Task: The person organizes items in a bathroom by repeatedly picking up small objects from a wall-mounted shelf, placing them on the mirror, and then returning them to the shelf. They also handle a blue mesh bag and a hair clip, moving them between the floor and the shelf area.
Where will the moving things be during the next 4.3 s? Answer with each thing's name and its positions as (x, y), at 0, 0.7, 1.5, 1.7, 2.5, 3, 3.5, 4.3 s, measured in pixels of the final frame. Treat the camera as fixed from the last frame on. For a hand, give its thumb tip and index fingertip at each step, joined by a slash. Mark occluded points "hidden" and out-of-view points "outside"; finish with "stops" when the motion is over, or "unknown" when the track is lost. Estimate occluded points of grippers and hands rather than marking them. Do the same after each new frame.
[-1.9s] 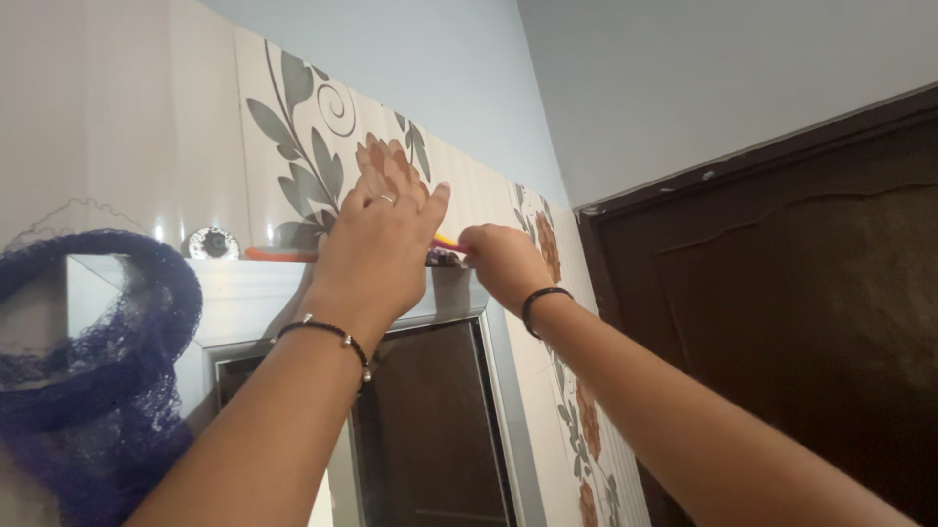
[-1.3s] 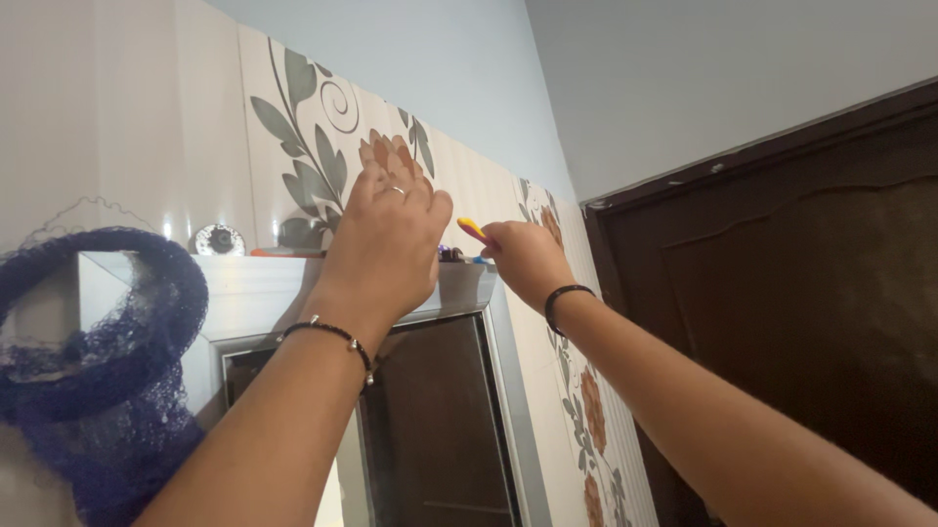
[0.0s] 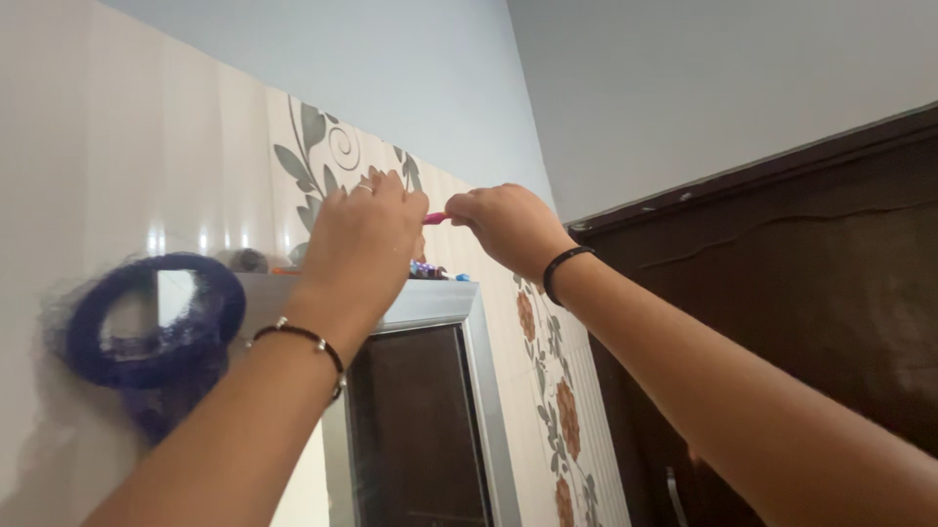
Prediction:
pink and yellow toothbrush: (435, 218) (374, 212) (346, 235) (345, 239) (349, 242) (349, 246) (359, 250) (359, 250)
left hand: (413, 229)/(406, 222) (319, 221)/(320, 221) (313, 241)/(301, 238) (309, 236)/(302, 235) (317, 242)/(305, 238) (341, 252)/(305, 243) (344, 219)/(316, 221) (322, 237)/(327, 117)
right hand: (458, 215)/(454, 220) (419, 204)/(419, 199) (381, 232)/(381, 224) (380, 238)/(374, 230) (378, 245)/(373, 232) (384, 245)/(376, 233) (382, 236)/(380, 214) (416, 256)/(429, 215)

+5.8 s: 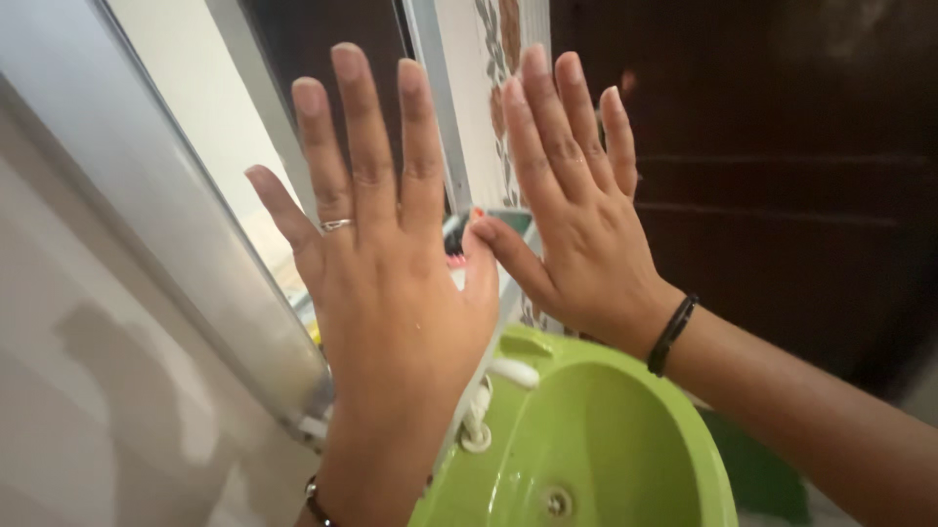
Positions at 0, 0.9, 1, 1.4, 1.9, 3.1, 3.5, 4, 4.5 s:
pink hair clip: (456, 262) (456, 262) (456, 262) (456, 262) (509, 256) (518, 264) (518, 255) (518, 245) hidden
left hand: (472, 228)/(403, 74) (445, 404)/(440, 368) (443, 405)/(443, 362) (481, 399)/(445, 352) (511, 333)/(481, 288) (513, 280)/(508, 239) (515, 285)/(513, 213) (498, 275)/(490, 217) (501, 264)/(492, 211)
right hand: (478, 221)/(520, 90) (467, 415)/(468, 370) (468, 426)/(470, 371) (476, 355)/(492, 303) (538, 259)/(520, 244) (517, 276)/(514, 258) (520, 273)/(521, 249) (550, 238)/(534, 232) (500, 241)/(493, 229)

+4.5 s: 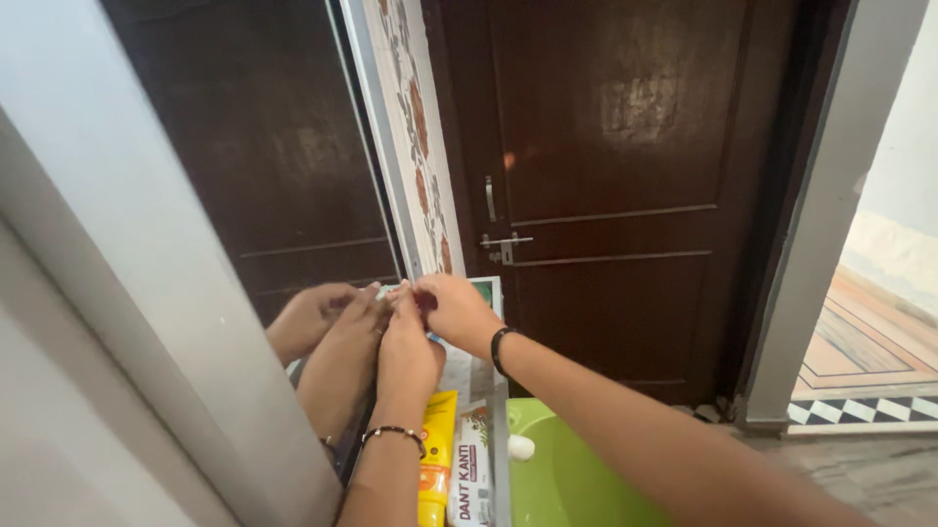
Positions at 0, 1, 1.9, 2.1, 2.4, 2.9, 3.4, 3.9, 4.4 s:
left hand: (422, 334)/(405, 280) (427, 334)/(431, 316) (427, 338)/(397, 257) (442, 372)/(394, 271) (503, 455)/(433, 365) outside outside outside outside
right hand: (419, 310)/(410, 299) (436, 333)/(433, 324) (450, 324)/(444, 254) (465, 349)/(466, 264) (502, 409)/(494, 308) outside/(595, 430) outside/(486, 468) outside/(370, 521) outside

